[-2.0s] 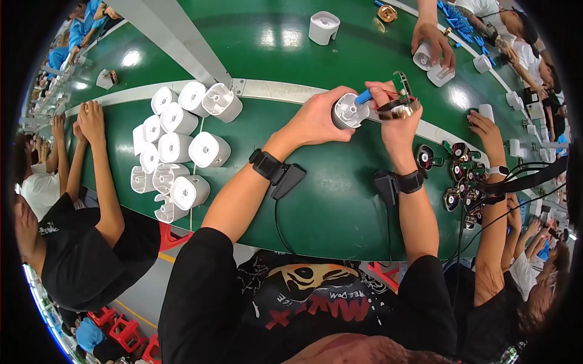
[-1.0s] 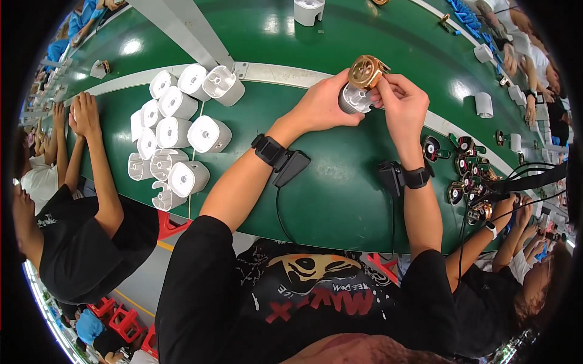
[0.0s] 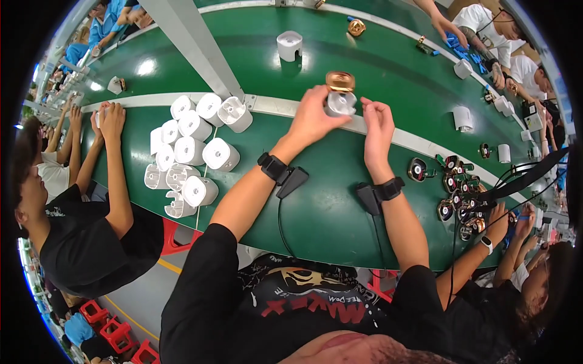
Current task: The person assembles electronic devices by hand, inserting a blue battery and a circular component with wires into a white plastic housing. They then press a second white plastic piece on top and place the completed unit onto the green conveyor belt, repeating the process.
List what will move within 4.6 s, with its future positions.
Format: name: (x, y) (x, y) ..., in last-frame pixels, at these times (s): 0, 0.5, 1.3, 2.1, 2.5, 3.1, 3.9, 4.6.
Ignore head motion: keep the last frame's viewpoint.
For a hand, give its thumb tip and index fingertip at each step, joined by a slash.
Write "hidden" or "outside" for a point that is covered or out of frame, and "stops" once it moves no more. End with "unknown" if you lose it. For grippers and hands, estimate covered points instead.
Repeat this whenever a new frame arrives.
white plastic housing: (340, 104) (296, 64) stops
gold circular component with blue battery: (340, 82) (215, 40) stops
white plastic housing: (290, 46) (321, 78) (364, 133) (353, 126) (316, 111) (317, 112) (309, 111) (335, 123)
white plastic housing: (463, 118) (463, 118) (463, 118) (437, 98) (339, 154) (331, 159) (369, 131) (362, 146)
left hand: (350, 126)/(344, 94) (297, 75)/(285, 51) (353, 141)/(344, 110) (355, 141)/(350, 112) (339, 122)/(320, 97) (331, 119)/(321, 98) (334, 120)/(315, 98) (341, 127)/(327, 103)
right hand: (369, 108)/(365, 105) (349, 115)/(347, 119) (473, 118)/(470, 116) (429, 106)/(444, 98) (361, 128)/(366, 114) (343, 171)/(356, 136) (365, 148)/(391, 125) (355, 157)/(382, 123)

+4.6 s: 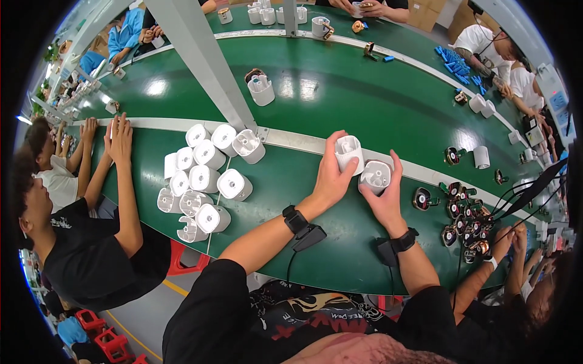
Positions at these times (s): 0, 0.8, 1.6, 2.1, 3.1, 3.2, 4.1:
white plastic housing: (349, 154) (355, 156) (366, 171) (370, 173) (249, 171) stops
white plastic housing: (375, 177) (368, 179) (369, 193) (370, 193) (376, 176) (356, 161) (345, 154)
black circular speaker component: (452, 156) (452, 156) (452, 156) (452, 156) (452, 156) (452, 156) (425, 143)
left hand: (354, 156)/(340, 133) (367, 169)/(353, 132) (366, 189)/(362, 154) (364, 189)/(367, 155) (375, 192)/(371, 163) (366, 176)/(355, 147) (352, 166)/(345, 140)
right hand: (367, 184)/(392, 151) (355, 191)/(375, 154) (354, 193)/(366, 164) (353, 192)/(364, 166) (360, 190)/(362, 175) (360, 184)/(362, 174) (422, 152)/(428, 153)

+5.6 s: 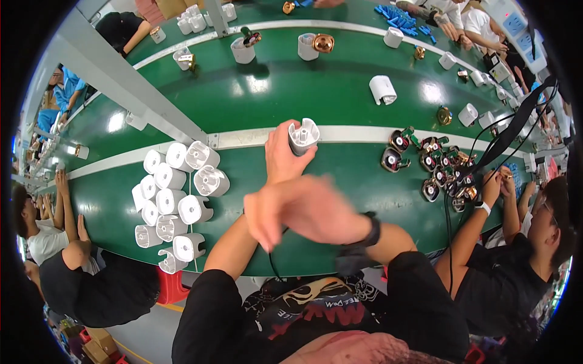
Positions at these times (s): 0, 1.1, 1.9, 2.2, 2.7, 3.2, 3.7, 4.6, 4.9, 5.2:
white plastic housing: (383, 90) (383, 90) (383, 90) (383, 90) (383, 90) (383, 90) (383, 90) (302, 85) (324, 142) (322, 156)
right hand: (319, 187)/(275, 253) (323, 128)/(335, 136) (319, 137)/(330, 142) (322, 133)/(333, 138) (326, 134)/(339, 140) (326, 136)/(335, 141) (325, 137)/(336, 143) (316, 97)/(332, 74) (339, 146)/(347, 114) (390, 105)/(393, 92)

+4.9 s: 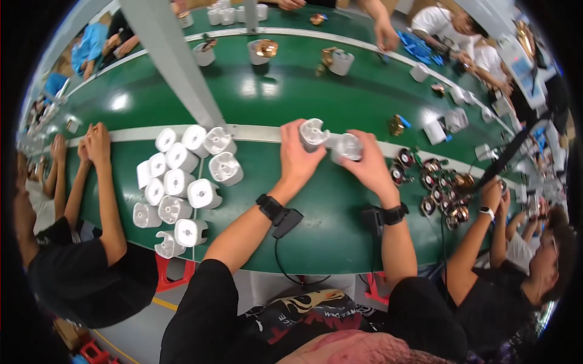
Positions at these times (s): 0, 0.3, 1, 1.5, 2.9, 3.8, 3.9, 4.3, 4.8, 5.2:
white plastic housing: (312, 135) (319, 137) (317, 139) (318, 137) (343, 128) (346, 122) (315, 108) (290, 102) (269, 99) (269, 99)
white plastic housing: (347, 148) (344, 164) stops
gold circular component with blue battery: (397, 126) (397, 126) (371, 128) (369, 141) (370, 112) (361, 114) (333, 101) (286, 86) (265, 82) (265, 82)
white plastic housing: (435, 132) (435, 132) (435, 132) (435, 132) (435, 132) (435, 132) (435, 132) (393, 116) (329, 120) (325, 125)
gold circular component with blue battery: (444, 128) (444, 128) (444, 128) (444, 128) (444, 128) (444, 128) (444, 128) (444, 128) (444, 128) (389, 112)
left hand: (320, 144)/(307, 122) (323, 145)/(310, 124) (325, 145)/(311, 122) (326, 144)/(312, 121) (332, 147)/(327, 116) (328, 137)/(321, 106) (311, 127)/(302, 97) (289, 114)/(264, 90) (320, 137)/(317, 110) (323, 139)/(320, 113)
right hand: (348, 155)/(360, 126) (397, 125)/(401, 113) (394, 127)/(386, 127) (379, 136)/(368, 127) (338, 120)/(332, 116) (348, 110)/(332, 114) (359, 112)/(345, 116) (378, 126)/(393, 111) (365, 114)/(367, 105) (397, 125)/(401, 120)

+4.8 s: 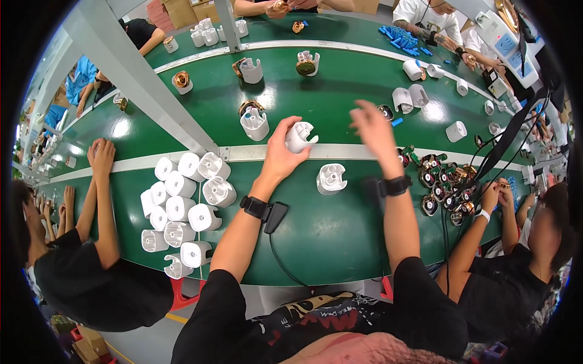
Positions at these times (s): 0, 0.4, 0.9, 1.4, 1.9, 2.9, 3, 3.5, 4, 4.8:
white plastic housing: (301, 136) (298, 142) (293, 146) (310, 145) (312, 146) (317, 145) (302, 133) (267, 120) (201, 128) (201, 128)
gold circular component with blue battery: (384, 113) (377, 113) (342, 121) (336, 113) (329, 123) (325, 124) (303, 117) (244, 113) (235, 120) (235, 120)
white plastic housing: (402, 100) (402, 100) (402, 100) (402, 100) (402, 100) (402, 100) (402, 100) (354, 101) (314, 146) (313, 151)
white plastic housing: (455, 131) (455, 131) (455, 131) (455, 131) (455, 131) (455, 131) (455, 131) (455, 131) (455, 131) (413, 125)
left hand: (310, 149)/(304, 122) (313, 150)/(307, 124) (313, 153)/(307, 122) (316, 161)/(316, 129) (315, 163)/(316, 129) (316, 162)/(313, 125) (307, 148)/(296, 118) (278, 129)/(263, 113) (321, 156)/(318, 129) (319, 156)/(315, 130)
right hand: (353, 119)/(354, 109) (391, 124)/(394, 118) (365, 109)/(354, 109) (326, 126)/(322, 119) (322, 136)/(316, 127) (321, 134)/(318, 133) (341, 121)/(344, 116) (361, 101)/(365, 91) (327, 140)/(326, 127) (419, 131)/(418, 108)

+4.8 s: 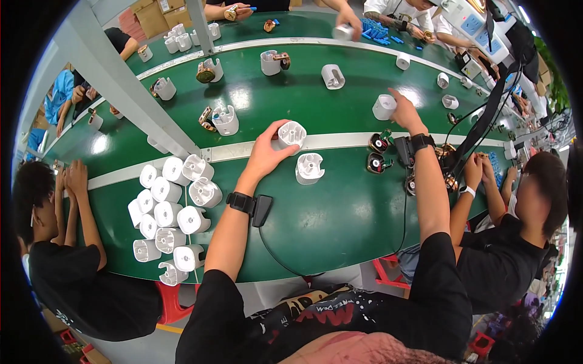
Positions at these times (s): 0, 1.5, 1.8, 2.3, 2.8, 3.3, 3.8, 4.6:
white plastic housing: (291, 136) (247, 150) (244, 149) (246, 147) (251, 138) (250, 139) (271, 132) (285, 134)
white plastic housing: (384, 107) (333, 109) stops
gold circular component with blue battery: hidden (391, 98) (386, 100) (291, 142) (311, 126) (285, 145) (278, 139) (294, 117)
right hand: (393, 115)/(390, 93) (392, 103)/(397, 105) (397, 100)/(394, 102) (316, 115)/(312, 103) (317, 123)/(314, 114) (310, 125)/(310, 120) (303, 130)/(305, 125) (308, 133)/(311, 130)

